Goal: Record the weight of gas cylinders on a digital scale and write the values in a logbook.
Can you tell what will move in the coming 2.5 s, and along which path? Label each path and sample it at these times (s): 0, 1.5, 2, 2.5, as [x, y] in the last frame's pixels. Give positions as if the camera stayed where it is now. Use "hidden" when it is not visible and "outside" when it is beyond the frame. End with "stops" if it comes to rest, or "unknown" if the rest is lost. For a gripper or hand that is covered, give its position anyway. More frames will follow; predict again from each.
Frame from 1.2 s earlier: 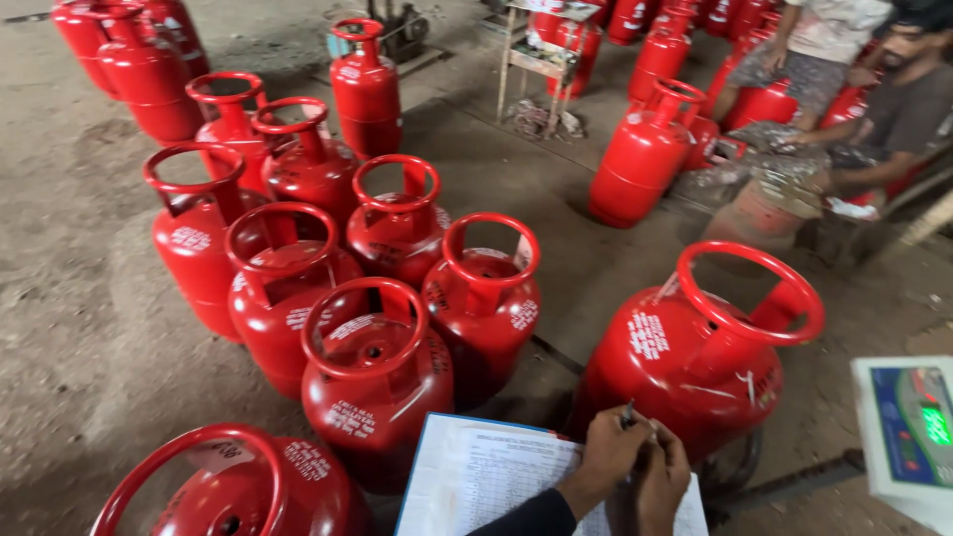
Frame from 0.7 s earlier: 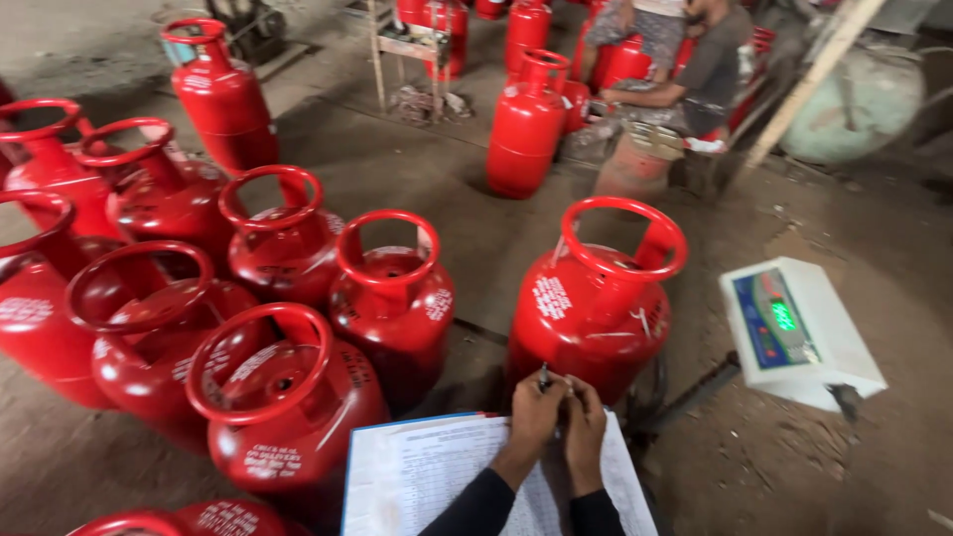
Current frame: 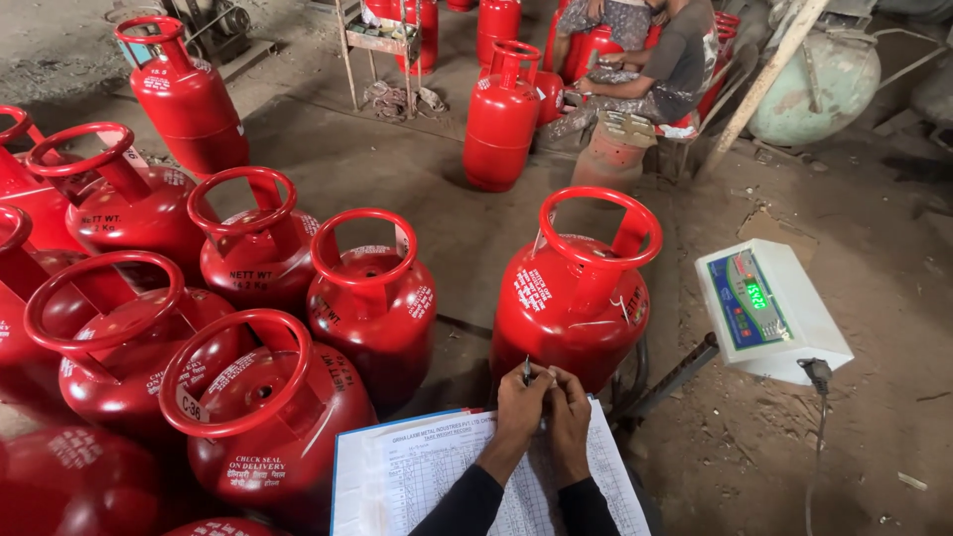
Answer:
dark pen: [526, 371] [528, 358] [539, 361] [542, 360]

